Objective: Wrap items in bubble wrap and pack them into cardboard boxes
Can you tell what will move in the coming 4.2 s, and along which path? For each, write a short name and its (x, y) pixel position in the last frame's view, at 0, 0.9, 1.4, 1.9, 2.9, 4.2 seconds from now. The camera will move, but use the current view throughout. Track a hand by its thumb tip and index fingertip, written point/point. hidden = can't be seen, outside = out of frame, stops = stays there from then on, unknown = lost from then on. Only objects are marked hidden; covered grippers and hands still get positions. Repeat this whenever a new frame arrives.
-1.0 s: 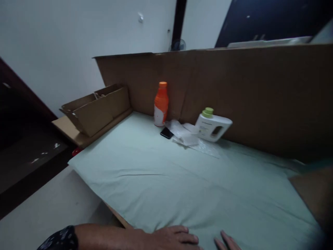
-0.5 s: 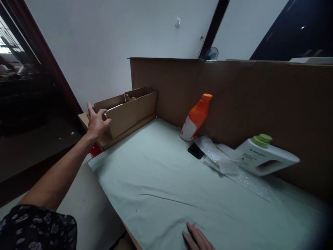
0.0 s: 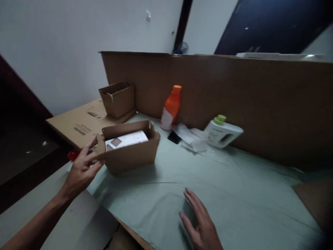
open cardboard box containing a white carton: (130, 148) (202, 193) (197, 189) (193, 185) (208, 170) (210, 169)
long bubble wrap strip: (214, 154) (214, 154) (234, 155) (269, 210) (194, 220) (180, 249)
left hand: (105, 157)/(105, 157) (166, 193)/(165, 196) unknown
right hand: (184, 213)/(182, 194) (226, 159)/(216, 154) (247, 167)/(243, 163) (234, 238)/(228, 213) outside/(179, 235) (234, 180)/(244, 183)

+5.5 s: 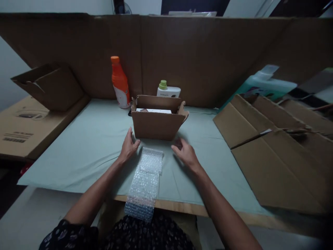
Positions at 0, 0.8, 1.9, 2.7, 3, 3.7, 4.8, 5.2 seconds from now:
long bubble wrap strip: (145, 182) (153, 177) (150, 185) (146, 209) (144, 181) (150, 172) (149, 172) (148, 170)
right hand: (171, 145)/(172, 138) (154, 137)/(153, 139) (153, 167)/(150, 155) outside/(146, 238) (164, 177)/(156, 171) (159, 188)/(153, 187) (153, 181)/(152, 171) (152, 172)/(150, 167)

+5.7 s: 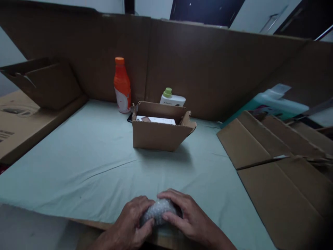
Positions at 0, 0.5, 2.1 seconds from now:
open cardboard box containing a white carton: (160, 128) (160, 128) (188, 135)
long bubble wrap strip: (159, 210) (191, 117) (266, 148)
left hand: (153, 221)/(158, 212) (146, 128)/(154, 120) (163, 141)/(161, 134)
right hand: (165, 216)/(158, 196) (199, 112)/(198, 111) (199, 152)/(198, 153)

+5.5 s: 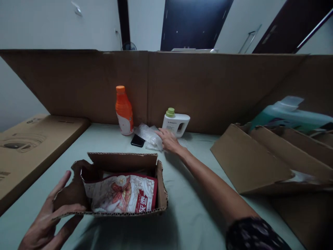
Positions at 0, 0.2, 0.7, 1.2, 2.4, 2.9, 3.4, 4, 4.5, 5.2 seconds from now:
open cardboard box containing a red and white pouch: hidden hidden (128, 181) (137, 173) stops
bubble wrap sheet: (155, 141) (156, 140) (203, 198) (211, 233) (164, 219) (164, 219) (164, 219) (150, 213) (150, 213) outside
bubble wrap sheet: (145, 132) (145, 132) (145, 132) (145, 132) (149, 132) (166, 128) outside (152, 231) (152, 227) outside
right hand: (163, 143)/(154, 134) (163, 140)/(160, 139) (208, 187)/(207, 195) (223, 215)/(224, 226) (154, 137)/(155, 132) (170, 128)/(168, 131) outside (182, 217)/(178, 193) (182, 207)/(178, 190) (198, 249)/(192, 238)

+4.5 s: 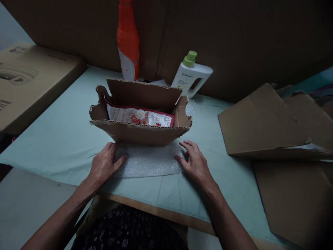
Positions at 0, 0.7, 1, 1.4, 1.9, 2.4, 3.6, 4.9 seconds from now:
open cardboard box containing a red and white pouch: (142, 116) (142, 116) (142, 116) (150, 107) (157, 97) (160, 95) stops
bubble wrap sheet: (148, 154) (150, 180) (148, 181) (150, 171) (149, 169) (149, 169) (131, 189) (148, 173)
bubble wrap sheet: (148, 162) (150, 187) (148, 184) (150, 170) (149, 168) (149, 168) (140, 184) (143, 171)
left hand: (123, 154)/(120, 147) (128, 171)/(127, 166) (125, 154)/(123, 151) (147, 132)/(143, 138) (134, 114)/(132, 104) (124, 136)/(121, 126) (125, 150)/(130, 142) (139, 139)/(136, 122)
right hand: (177, 154)/(176, 143) (183, 179)/(181, 173) (178, 180)/(175, 176) (176, 170)/(174, 166) (167, 125)/(171, 117) (178, 138)/(179, 129) (158, 199)/(153, 185) (163, 193)/(164, 176)

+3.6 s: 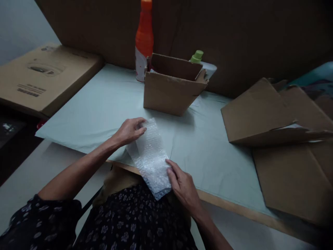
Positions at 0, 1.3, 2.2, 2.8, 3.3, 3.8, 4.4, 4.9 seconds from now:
bubble wrap sheet: (146, 161) (160, 152) (162, 149) (160, 149) (158, 148) (159, 146) (157, 142) (159, 138)
bubble wrap sheet: (153, 157) (156, 149) (158, 148) (158, 148) (156, 146) (158, 145) (157, 142) (159, 138)
left hand: (142, 129)/(146, 124) (153, 121)/(151, 108) (152, 146)/(153, 141) (153, 149)/(157, 141) (151, 133)/(156, 127) (154, 133)/(160, 126) (137, 169)/(153, 156) (149, 151)/(151, 141)
right hand: (169, 169)/(164, 161) (173, 166)/(173, 156) (174, 157)/(169, 150) (172, 158)/(167, 151) (173, 142)/(170, 137) (173, 142)/(171, 137) (160, 169)/(152, 167) (168, 161)/(165, 155)

